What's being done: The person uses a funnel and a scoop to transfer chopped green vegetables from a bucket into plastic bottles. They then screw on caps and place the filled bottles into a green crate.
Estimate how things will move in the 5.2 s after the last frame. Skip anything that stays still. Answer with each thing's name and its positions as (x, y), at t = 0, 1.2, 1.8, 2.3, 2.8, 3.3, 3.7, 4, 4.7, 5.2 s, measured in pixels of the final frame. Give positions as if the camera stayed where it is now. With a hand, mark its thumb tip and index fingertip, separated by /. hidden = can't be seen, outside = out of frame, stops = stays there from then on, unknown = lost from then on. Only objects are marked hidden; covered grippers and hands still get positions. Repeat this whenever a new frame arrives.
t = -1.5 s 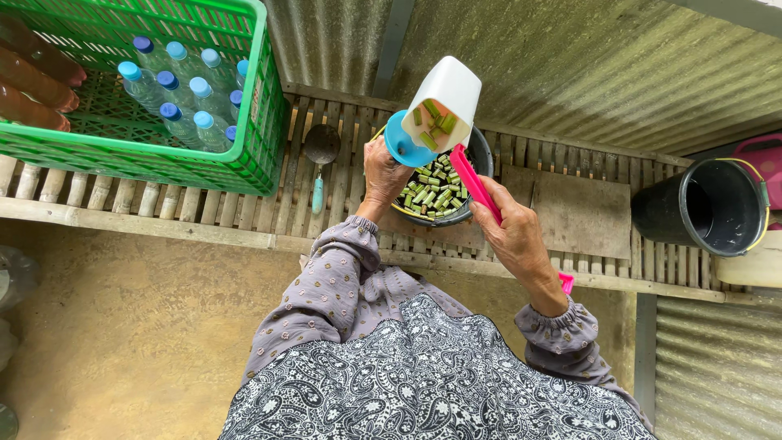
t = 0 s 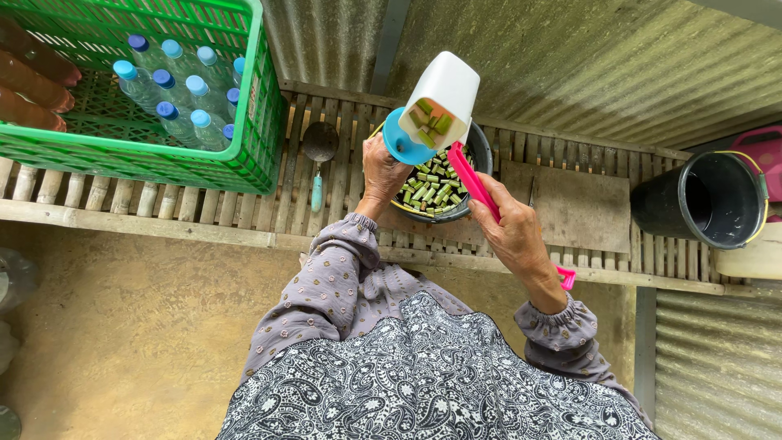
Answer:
white scoop with pink handle: (441, 104) (447, 149) (470, 127) (454, 97) (443, 98) stops
right hand: (471, 205)/(477, 176) (453, 195)/(455, 188) (493, 193)/(490, 176) (485, 196)/(486, 166) (471, 200)/(477, 168) (472, 202)/(477, 170) stops

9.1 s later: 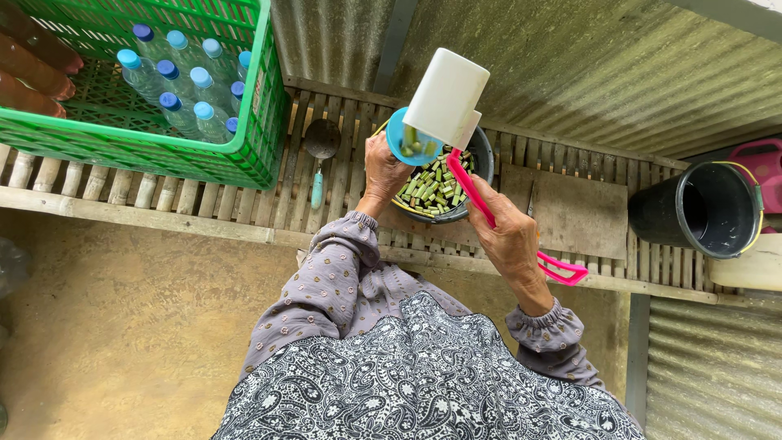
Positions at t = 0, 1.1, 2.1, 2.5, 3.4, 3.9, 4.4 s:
white scoop with pink handle: (446, 100) (444, 149) (460, 103) (451, 100) (450, 105) stops
right hand: (467, 205)/(476, 175) (448, 190)/(451, 186) (496, 197)/(492, 172) (484, 199)/(486, 169) (480, 209)/(484, 178) stops

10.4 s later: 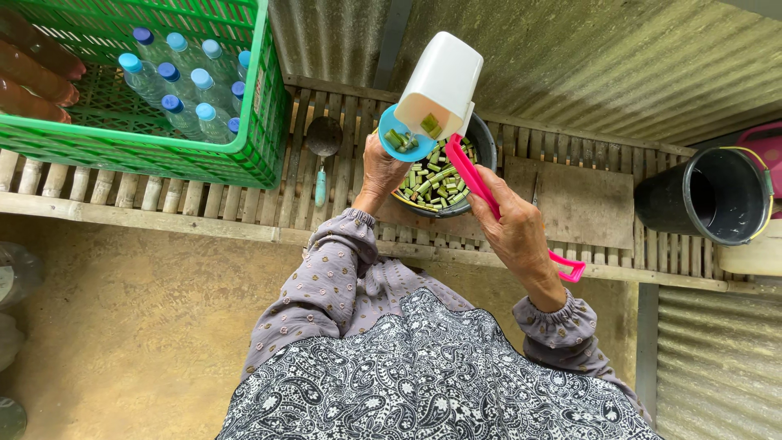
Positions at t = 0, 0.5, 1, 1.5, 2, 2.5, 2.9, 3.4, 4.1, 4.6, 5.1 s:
white scoop with pink handle: (441, 89) (441, 88) (433, 90) (463, 87) (438, 145) (470, 123) (453, 92) (437, 91) stops
clear plastic bottle: hidden hidden hidden (400, 178) (418, 163) (399, 180) (395, 185) stops
right hand: (470, 197)/(479, 167) (469, 198)/(477, 165) (467, 196)/(472, 167) (485, 182)/(487, 158) (443, 181)/(446, 173) (497, 189)/(492, 175) (489, 194)/(489, 165) (469, 194)/(474, 162) stops

